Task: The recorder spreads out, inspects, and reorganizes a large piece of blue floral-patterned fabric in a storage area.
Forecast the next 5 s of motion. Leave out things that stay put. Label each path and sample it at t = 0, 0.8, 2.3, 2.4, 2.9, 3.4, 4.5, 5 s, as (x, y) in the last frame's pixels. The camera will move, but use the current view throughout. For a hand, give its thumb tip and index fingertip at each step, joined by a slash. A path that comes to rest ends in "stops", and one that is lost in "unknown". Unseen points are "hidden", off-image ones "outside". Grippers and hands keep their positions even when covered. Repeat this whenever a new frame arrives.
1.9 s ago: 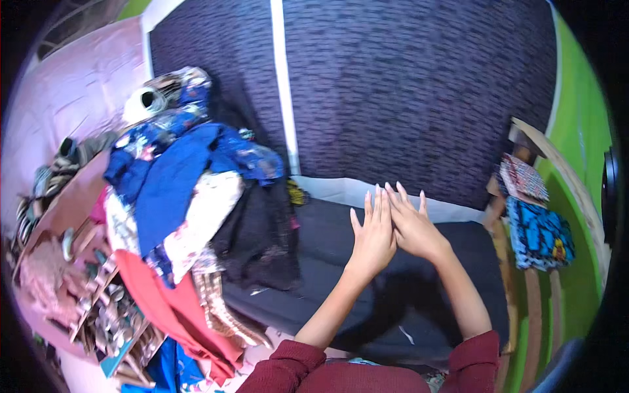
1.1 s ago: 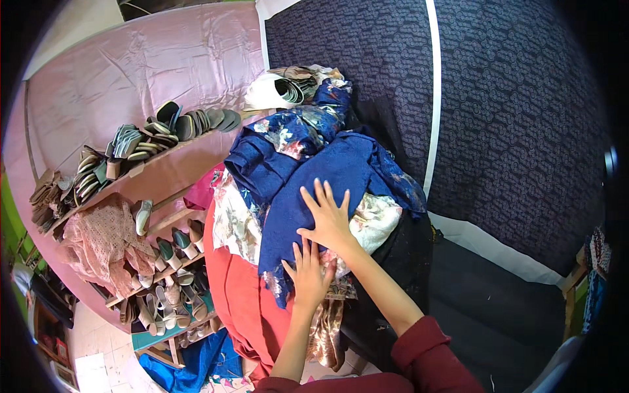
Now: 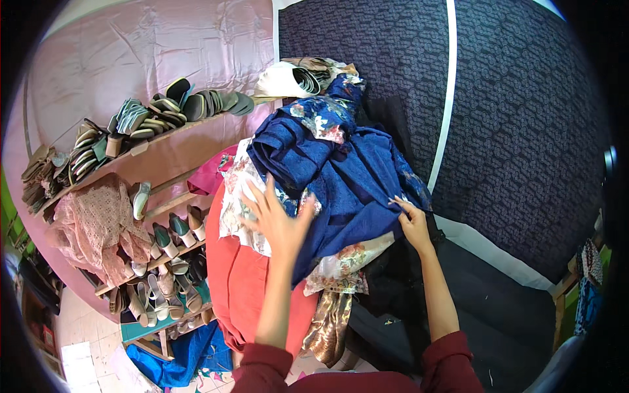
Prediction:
blue floral fabric: (334, 177) (361, 185) (444, 223) (456, 235) (479, 305) (495, 312) (501, 324) (481, 337)
left hand: (312, 201)/(266, 177) (364, 172)/(373, 150) (331, 176)/(323, 158) (330, 177)/(322, 159) (363, 193)/(357, 174) (434, 268)/(433, 245) (441, 325)/(433, 293) (421, 328)/(421, 313)
right hand: (400, 214)/(395, 200) (410, 214)/(406, 195) (516, 205)/(514, 191) (533, 223)/(531, 207) (507, 361)/(509, 355) (494, 372)/(498, 364) (430, 385)/(439, 366) (465, 362)/(492, 333)

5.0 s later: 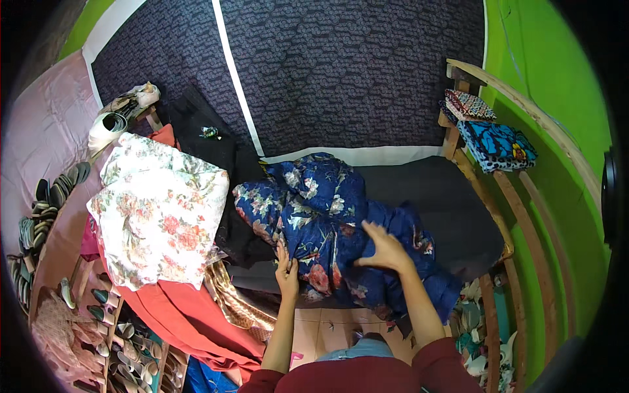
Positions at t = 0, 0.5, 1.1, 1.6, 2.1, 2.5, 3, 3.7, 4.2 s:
blue floral fabric: (334, 236) (320, 255) (315, 257) (313, 258) (312, 266) (315, 272) (308, 274) (304, 278) (310, 282)
left hand: (295, 258)/(288, 246) (298, 282)/(251, 268) (270, 297)/(262, 289) (276, 306)/(246, 304) (297, 333)/(295, 310) (272, 345)/(285, 339) (265, 357)/(276, 352) (239, 363)/(245, 354) (263, 363)/(274, 357)
right hand: (356, 263)/(366, 224) (337, 321)/(325, 308) (319, 323)/(322, 313) (312, 316)/(304, 302) (305, 334)/(294, 320) (313, 343)/(304, 324) (325, 288)/(320, 281) (363, 214)/(358, 209) (305, 338)/(304, 333)

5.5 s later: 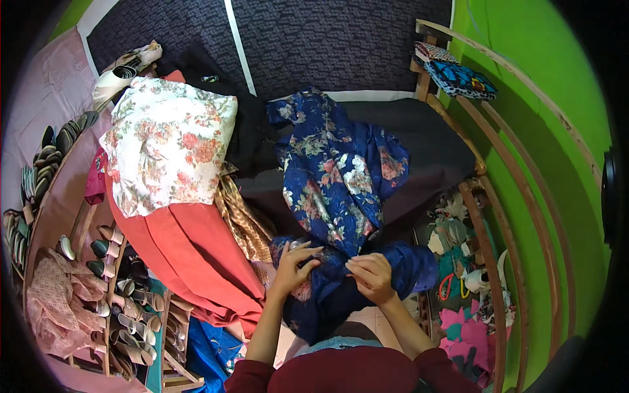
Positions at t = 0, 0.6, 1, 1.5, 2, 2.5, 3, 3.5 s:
blue floral fabric: (339, 211) (325, 240) (309, 248) (308, 260) (307, 285) (299, 271) (307, 287) (295, 283)
left hand: (320, 265)/(322, 251) (275, 286)/(279, 282) (259, 294)/(267, 293) (258, 326)/(261, 323) (277, 359)/(283, 342) (242, 316)/(244, 311) (292, 344)/(292, 307) (291, 353)/(302, 350)
right hand: (353, 273)/(350, 266) (340, 324)/(336, 320) (327, 316)/(337, 291) (318, 332)/(311, 324) (268, 373)/(259, 367) (296, 355)/(300, 340) (327, 356)/(328, 354) (339, 385)/(361, 356)

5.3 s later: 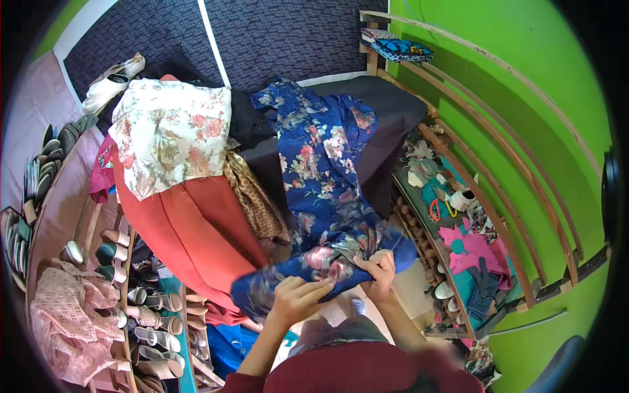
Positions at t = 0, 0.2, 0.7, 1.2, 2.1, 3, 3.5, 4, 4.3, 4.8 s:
blue floral fabric: (324, 201) (333, 203) (328, 208) (338, 211) (348, 203) (344, 196) (344, 190) (332, 186) (328, 194) (339, 197)
left hand: (325, 298)/(328, 285) (329, 281)/(310, 255) (298, 278)/(304, 263) (262, 284)/(267, 274) (224, 288)/(224, 282) (249, 276)/(241, 262) (332, 248)/(328, 252) (325, 169)/(333, 179) (282, 160)/(287, 171) (284, 222)/(268, 203)
right hand: (358, 274)/(354, 257) (359, 271)/(358, 260) (379, 284)/(379, 260) (430, 208)/(431, 200) (460, 160)/(459, 151) (427, 166)/(426, 154) (384, 156)/(382, 151) (357, 253)/(370, 241) (367, 246)/(366, 242) (394, 163)/(390, 166)

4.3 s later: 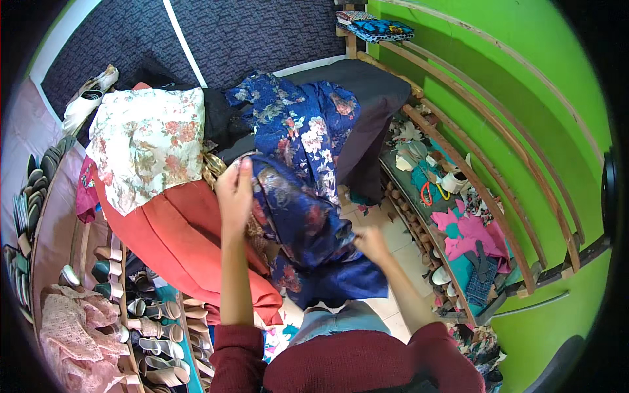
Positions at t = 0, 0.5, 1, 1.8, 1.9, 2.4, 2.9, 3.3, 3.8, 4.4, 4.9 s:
blue floral fabric: (305, 192) (314, 195) (311, 191) (307, 193) (307, 193) (300, 199) (306, 200) (303, 213) (305, 186) (304, 197) (307, 180)
left hand: (248, 164)/(256, 174) (263, 224)/(246, 206) (326, 232)/(327, 228) (297, 212)/(304, 214) (293, 221)/(296, 231) (345, 269)/(353, 243) (280, 239)/(282, 221) (229, 231)/(222, 207) (333, 215)/(338, 200) (235, 166)/(228, 153) (351, 216)/(339, 175)
right hand: (353, 240)/(352, 235) (370, 155)/(366, 159) (322, 193)/(320, 176) (351, 260)/(354, 246) (363, 257)/(364, 246) (375, 258)/(370, 242) (379, 272)/(387, 252) (407, 229)/(404, 212) (347, 232)/(349, 204) (398, 239)/(396, 226) (371, 180)/(360, 160)

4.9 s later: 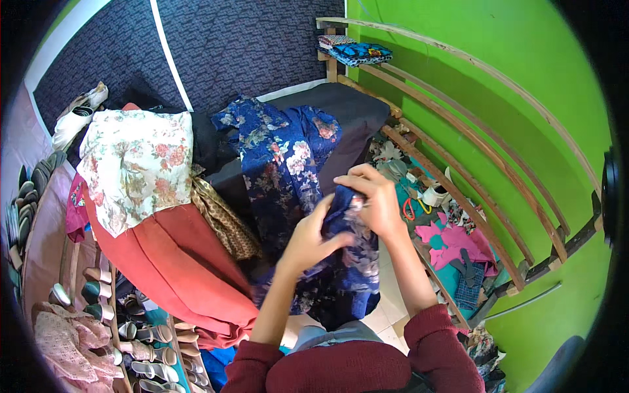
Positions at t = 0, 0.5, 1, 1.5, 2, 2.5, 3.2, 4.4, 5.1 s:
blue floral fabric: (300, 201) (297, 188) (303, 178) (306, 158) (289, 142) (282, 140) (278, 135) (274, 135) (270, 146)
left hand: (342, 233)/(329, 196) (282, 187)/(285, 186) (251, 178)/(255, 182) (303, 203)/(297, 203) (303, 136)/(289, 130) (294, 140)/(286, 137) (250, 159)/(258, 165) (250, 149)/(248, 150) (237, 134)/(227, 134)
right hand: (359, 199)/(348, 181) (349, 271)/(347, 257) (399, 189)/(395, 182) (386, 93)/(387, 85) (335, 106)/(334, 102) (328, 121)/(324, 122) (297, 128)/(292, 130) (290, 138)/(291, 136) (288, 146)/(286, 143)

